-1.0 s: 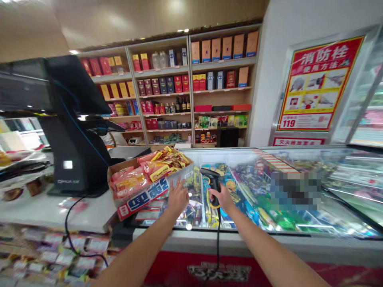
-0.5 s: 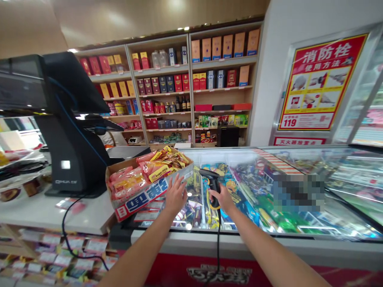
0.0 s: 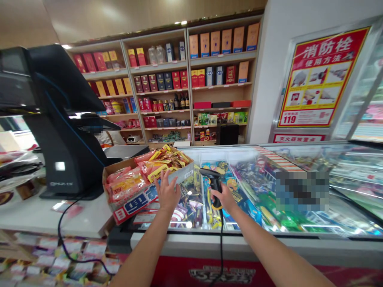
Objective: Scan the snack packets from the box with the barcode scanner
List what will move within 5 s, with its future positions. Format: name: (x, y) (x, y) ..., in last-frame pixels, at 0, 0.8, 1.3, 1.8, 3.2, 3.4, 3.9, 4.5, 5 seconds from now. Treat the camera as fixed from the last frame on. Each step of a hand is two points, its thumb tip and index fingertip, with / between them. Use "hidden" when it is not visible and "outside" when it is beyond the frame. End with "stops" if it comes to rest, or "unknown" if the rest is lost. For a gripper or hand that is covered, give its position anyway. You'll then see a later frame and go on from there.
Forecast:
left hand: (175, 185)/(178, 179) (184, 194)/(188, 196) (186, 196)/(188, 199) (186, 195)/(188, 198) (185, 195)/(188, 199) (186, 195)/(187, 199) (185, 195)/(187, 200) (186, 196)/(188, 199) (156, 173)/(153, 173)

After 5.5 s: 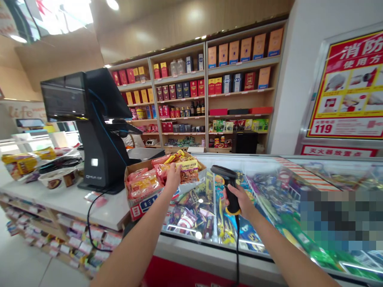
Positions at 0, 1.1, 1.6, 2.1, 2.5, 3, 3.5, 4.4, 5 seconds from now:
black and yellow barcode scanner: (229, 184) (231, 190) (243, 179) (263, 173) (259, 174) (237, 183) (238, 182) (227, 194) (227, 194)
yellow-topped snack packet: (188, 171) (200, 170) (209, 174) (239, 175) (239, 179) stops
yellow-topped snack packet: hidden hidden hidden hidden hidden (181, 168) (203, 170) (197, 178) (197, 177)
left hand: (181, 164)/(180, 167) (201, 175)/(197, 173) (211, 178)/(207, 175) (238, 178)/(237, 176) (230, 177)/(226, 174) (180, 176)/(179, 177) (193, 162)/(195, 165) (199, 174)/(202, 176) (198, 174)/(201, 177)
right hand: (227, 185)/(227, 189) (224, 193)/(226, 193) (236, 180)/(239, 184) (255, 174)/(259, 177) (251, 175)/(254, 178) (231, 185)/(234, 189) (231, 185)/(235, 189) (223, 199)/(226, 201) (221, 200)/(226, 203)

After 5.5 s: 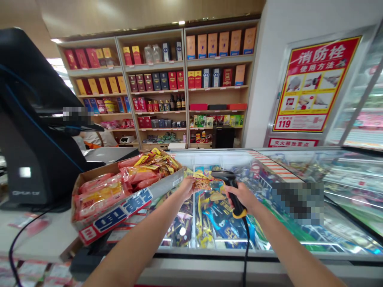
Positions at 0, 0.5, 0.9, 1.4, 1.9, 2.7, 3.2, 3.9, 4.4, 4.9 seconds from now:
black and yellow barcode scanner: (230, 187) (254, 195) (217, 184) (206, 184) (211, 181) (211, 184) (209, 186) (231, 181) (241, 186) (201, 180)
yellow-topped snack packet: (201, 182) (220, 177) (218, 177) (216, 177) (216, 177) (216, 177) (216, 177) (216, 177) hidden hidden
yellow-topped snack packet: hidden hidden hidden (153, 167) (162, 170) (177, 176) (177, 176) (196, 181) (216, 181) (216, 181)
left hand: (198, 179)/(197, 178) (213, 177)/(213, 172) (180, 166)/(183, 162) (150, 166)/(153, 165) unknown
right hand: (222, 186)/(227, 192) (244, 194)/(249, 201) (210, 185)/(215, 189) (199, 187)/(203, 192) (205, 184)/(206, 189) (207, 192)/(208, 189) (205, 193)/(208, 192) (222, 180)/(227, 184) (233, 186)/(238, 192) (197, 181)/(199, 184)

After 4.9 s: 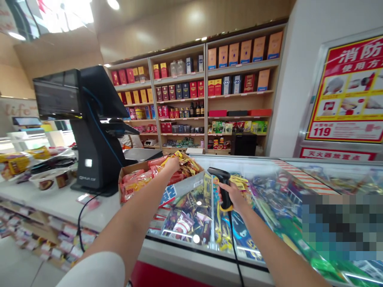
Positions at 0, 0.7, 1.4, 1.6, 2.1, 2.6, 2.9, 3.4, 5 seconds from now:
black and yellow barcode scanner: (223, 183) (228, 186) (229, 185) (231, 187) (225, 190) (226, 190) (232, 188) (280, 198) (227, 183)
yellow-topped snack packet: (180, 162) (191, 158) (203, 175) (201, 176) (198, 173) (198, 173) (205, 177) (239, 197) (244, 196)
left hand: (179, 166)/(179, 163) (185, 156)/(186, 158) (206, 183)/(201, 179) (203, 180)/(198, 182) (201, 176)/(197, 179) (201, 176)/(198, 180) (205, 179)/(201, 184) (241, 194)/(238, 193) (187, 156)/(187, 157)
right hand: (219, 184)/(221, 188) (223, 187)/(224, 191) (224, 189)/(226, 190) (225, 191)/(229, 191) (220, 194)/(225, 196) (220, 194)/(225, 196) (226, 188)/(230, 192) (269, 197)/(275, 203) (221, 185)/(224, 190)

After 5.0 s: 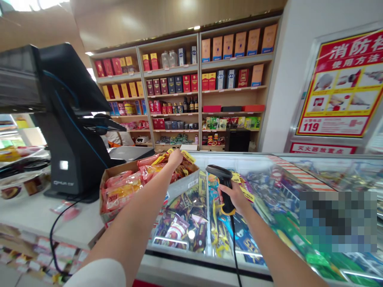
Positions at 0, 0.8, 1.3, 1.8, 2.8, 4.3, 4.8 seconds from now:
black and yellow barcode scanner: (224, 183) (228, 183) (215, 197) (216, 197) (269, 197) (230, 183) (221, 191)
yellow-topped snack packet: (183, 158) (190, 179) (178, 182) (200, 185) (238, 190) stops
yellow-topped snack packet: hidden hidden hidden hidden hidden (196, 171) (184, 168)
left hand: (181, 154)/(181, 155) (198, 181)/(197, 184) (188, 175)/(194, 175) unknown
right hand: (218, 185)/(221, 190) (223, 187)/(222, 188) (210, 202)/(212, 202) (210, 202)/(214, 203) (255, 194)/(263, 201) (224, 187)/(223, 190) (215, 195)/(219, 198)

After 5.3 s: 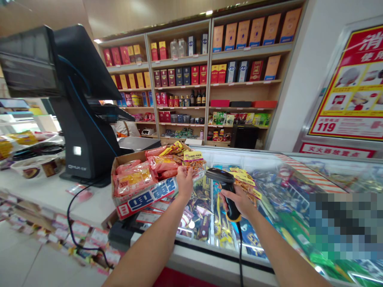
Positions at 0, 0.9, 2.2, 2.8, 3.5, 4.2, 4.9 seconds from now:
black and yellow barcode scanner: (227, 187) (276, 187) (228, 184) (235, 180) (227, 185) (229, 185) (277, 190)
yellow-topped snack packet: (193, 161) (242, 179) (243, 178) (243, 178) (243, 178) (243, 178) hidden
yellow-topped snack packet: hidden hidden (184, 152) (210, 169) (195, 159) (201, 162) (246, 180)
left hand: (193, 166)/(189, 168) (235, 175)/(231, 175) (183, 155)/(185, 156) (205, 163)/(203, 166) (193, 164)/(191, 159) (198, 167)/(198, 161) (228, 172)/(227, 163)
right hand: (221, 191)/(222, 194) (265, 184)/(269, 193) (221, 184)/(225, 187) (228, 182)/(229, 189) (219, 192)/(224, 197) (223, 186)/(226, 189) (265, 188)/(270, 196)

